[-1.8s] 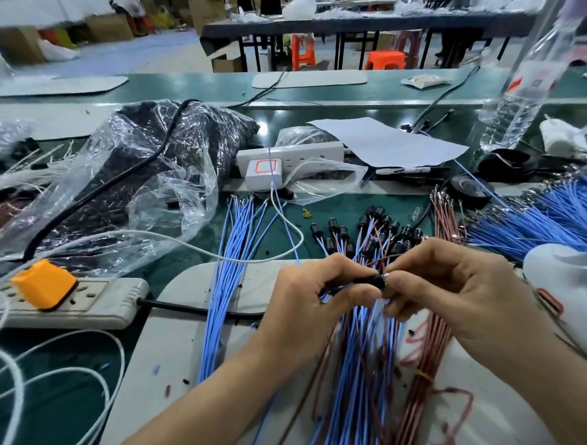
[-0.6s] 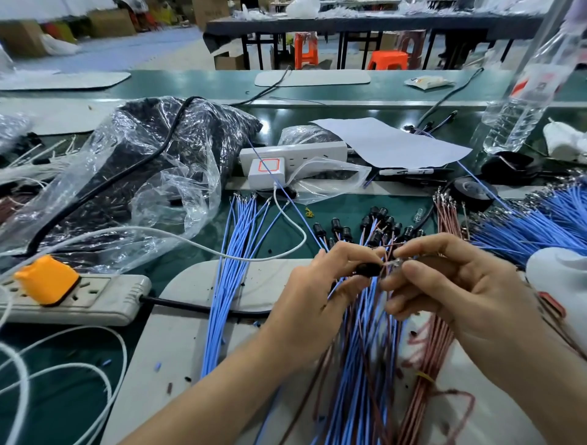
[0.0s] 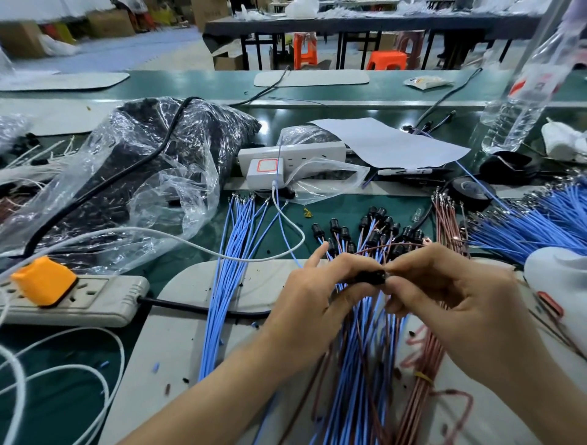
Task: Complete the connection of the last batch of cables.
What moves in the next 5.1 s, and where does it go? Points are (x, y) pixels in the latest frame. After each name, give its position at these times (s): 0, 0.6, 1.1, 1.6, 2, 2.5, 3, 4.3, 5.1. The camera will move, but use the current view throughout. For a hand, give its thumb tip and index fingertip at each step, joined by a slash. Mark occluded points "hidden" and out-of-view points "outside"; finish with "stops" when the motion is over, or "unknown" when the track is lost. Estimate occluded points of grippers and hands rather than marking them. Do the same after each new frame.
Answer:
black socket with blue and brown leads: (371, 277) (377, 290) (378, 287) (362, 267) (366, 271) (371, 280) (375, 287) (378, 288) (376, 295)
tiny clear bulb: hidden hidden hidden (401, 265) (394, 267) (388, 280) hidden hidden hidden
left hand: (371, 280)/(387, 262) (375, 293)/(379, 283) (378, 288)/(384, 286) (361, 271)/(370, 262) (360, 274)/(380, 260) (368, 282)/(378, 269) (378, 287)/(376, 274) (373, 286)/(380, 281) (380, 300)/(382, 288)
right hand: (388, 287)/(383, 276) (396, 295)/(388, 295) (392, 289)/(384, 289) (420, 272)/(411, 262) (398, 279)/(401, 265) (379, 287)/(388, 285) (388, 289)/(397, 294) (392, 292)/(391, 291) (392, 302)/(397, 301)

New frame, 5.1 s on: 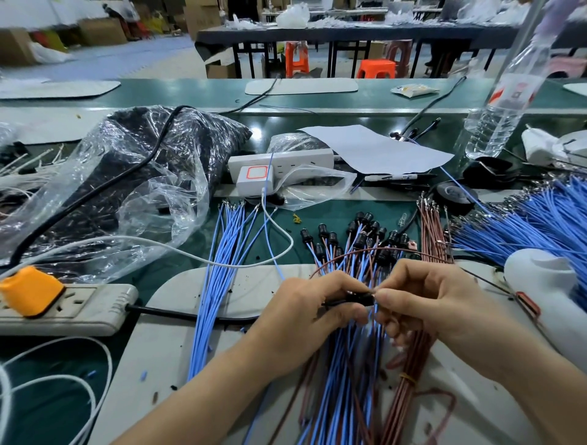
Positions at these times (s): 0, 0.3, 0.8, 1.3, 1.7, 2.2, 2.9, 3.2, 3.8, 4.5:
black socket with blue and brown leads: (361, 298) (362, 304) (361, 300) (365, 289) (367, 295) (408, 256) (542, 225) (404, 258) (389, 257) hidden
single blue wire: hidden hidden hidden hidden hidden hidden hidden hidden (245, 228) (305, 265)
left hand: (365, 303)/(368, 291) (367, 305)/(365, 298) (366, 307)/(365, 301) (368, 290)/(377, 275) (377, 293)/(383, 286) (363, 283)/(371, 249) (367, 255)/(367, 249) (277, 312)/(250, 308) (241, 261)/(235, 250) (245, 320)/(237, 318)
right hand: (376, 305)/(381, 304) (377, 311)/(379, 308) (374, 308)/(377, 306) (391, 303)/(359, 283) (387, 300)/(342, 295) (441, 265)/(382, 256) (539, 208)/(508, 211) (413, 248)/(409, 223) (405, 258)/(392, 246) (261, 257)/(228, 287)

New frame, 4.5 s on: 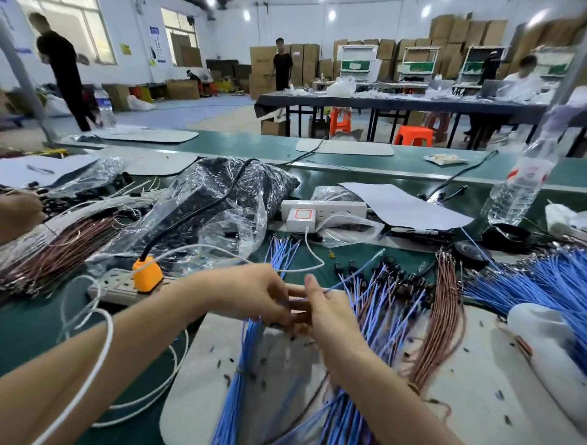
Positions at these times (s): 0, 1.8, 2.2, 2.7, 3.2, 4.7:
single blue wire: (338, 284) (448, 283) (490, 269) (468, 265) (468, 270) (460, 285)
black plastic socket: hidden hidden hidden (337, 275) (357, 283) (367, 289)
left hand: (288, 319)/(281, 318) (326, 276)/(363, 271) (357, 280)/(354, 289) (334, 281)/(346, 273) (358, 286)/(376, 272) (376, 297)/(376, 271)
right hand: (305, 274)/(280, 291) (429, 272)/(425, 268) (467, 261)/(455, 253) (447, 260)/(429, 258) (446, 265)/(427, 260) (442, 271)/(410, 272)

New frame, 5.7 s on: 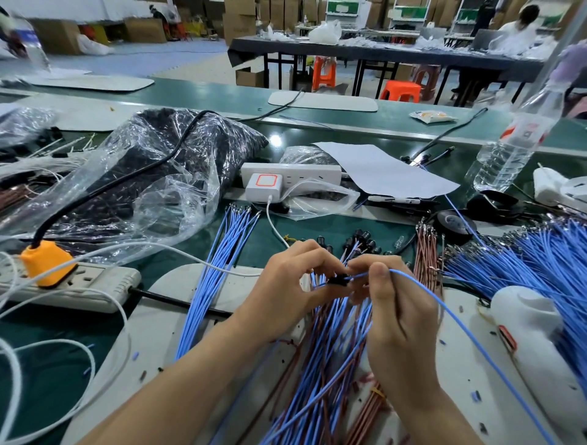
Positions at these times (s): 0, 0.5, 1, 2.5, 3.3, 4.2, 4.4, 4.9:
single blue wire: (435, 298) (429, 275) (350, 239) (262, 227) (256, 228) (250, 227) (246, 232) (232, 228)
black plastic socket: (338, 281) (384, 264) (438, 244) (350, 268) (318, 241) (323, 242) (336, 248) (285, 212)
single brown wire: hidden hidden hidden hidden hidden (434, 298) (407, 291) (351, 283)
left hand: (348, 286)/(344, 271) (323, 270)/(342, 272) (290, 226)/(285, 194) (335, 264)/(339, 260) (325, 248)/(327, 236) (330, 252)/(334, 238) (343, 260)/(346, 245) (292, 223)/(311, 217)
right hand: (378, 261)/(347, 269) (356, 264)/(359, 254) (423, 241)/(437, 233) (344, 275)/(349, 261) (437, 293)/(438, 286) (426, 279)/(431, 271) (391, 269)/(387, 265) (346, 304)/(348, 318)

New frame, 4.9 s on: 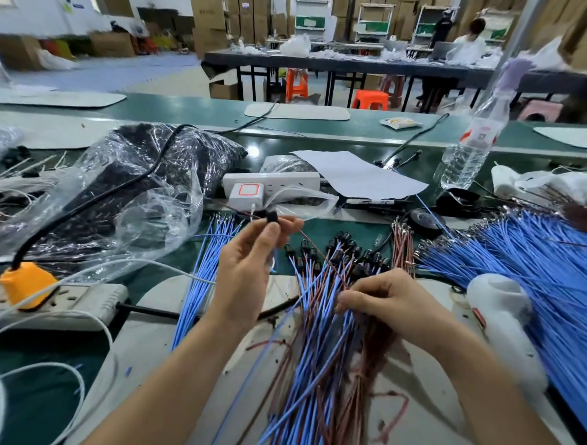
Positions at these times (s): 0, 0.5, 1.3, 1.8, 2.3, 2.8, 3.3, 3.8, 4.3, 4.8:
single blue wire: (220, 236) (238, 235) (248, 239) (246, 238) (244, 236) (236, 244) (232, 251) (227, 251) (227, 250) (252, 255)
black plastic socket: (271, 217) (310, 247) (325, 277) (321, 271) (322, 273) (326, 277) (332, 288) (331, 277) (327, 259) (222, 231)
single brown wire: (336, 280) (409, 212) (385, 237) (459, 242) (440, 271) (443, 267) (449, 247) (419, 267) (407, 254) (268, 344)
left hand: (278, 227)/(294, 221) (316, 258)/(326, 244) (325, 285)/(336, 273) (321, 280)/(333, 267) (324, 280)/(331, 266) (325, 284)/(338, 261) (335, 290)/(344, 276) (325, 280)/(331, 272) (325, 267)/(330, 256) (217, 228)/(228, 225)
right hand: (332, 300)/(335, 313) (408, 241)/(392, 244) (365, 249)/(355, 277) (411, 244)/(385, 251) (376, 246)/(354, 254) (373, 247)/(354, 264) (367, 244)/(342, 253) (339, 260)/(319, 262) (321, 277)/(321, 277) (310, 422)/(315, 430)

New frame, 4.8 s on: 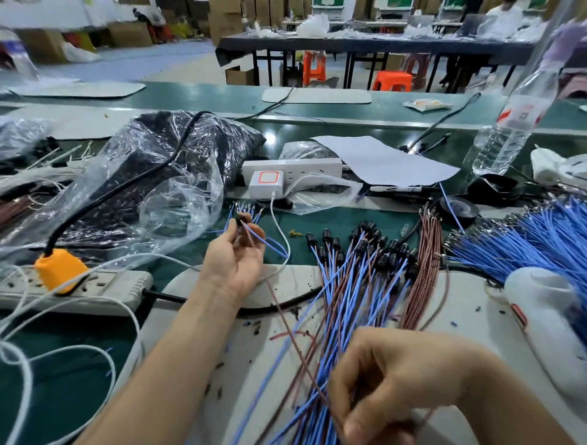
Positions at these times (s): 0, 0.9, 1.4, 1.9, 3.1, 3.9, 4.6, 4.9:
single blue wire: (273, 244) (267, 228) (270, 227) (264, 229) (266, 229) (254, 237) (241, 234) (219, 215)
black plastic socket: (243, 219) (355, 246) (367, 264) (364, 263) (361, 263) (362, 268) (326, 237) (274, 213)
single brown wire: (292, 335) (447, 281) hidden hidden (446, 281) (446, 283) (426, 278) (360, 282)
left hand: (238, 216)/(248, 213) (350, 248)/(370, 229) (370, 267)/(372, 250) (365, 264)/(364, 251) (365, 264)/(364, 251) (370, 268)/(366, 252) (341, 238)/(334, 229) (288, 212)/(288, 208)
right hand: (337, 417)/(342, 426) (340, 274)/(350, 272) (356, 274)/(358, 271) (351, 277)/(355, 270) (362, 266)/(355, 257) (352, 278)/(342, 269) (318, 256)/(320, 256) (318, 181)/(310, 187)

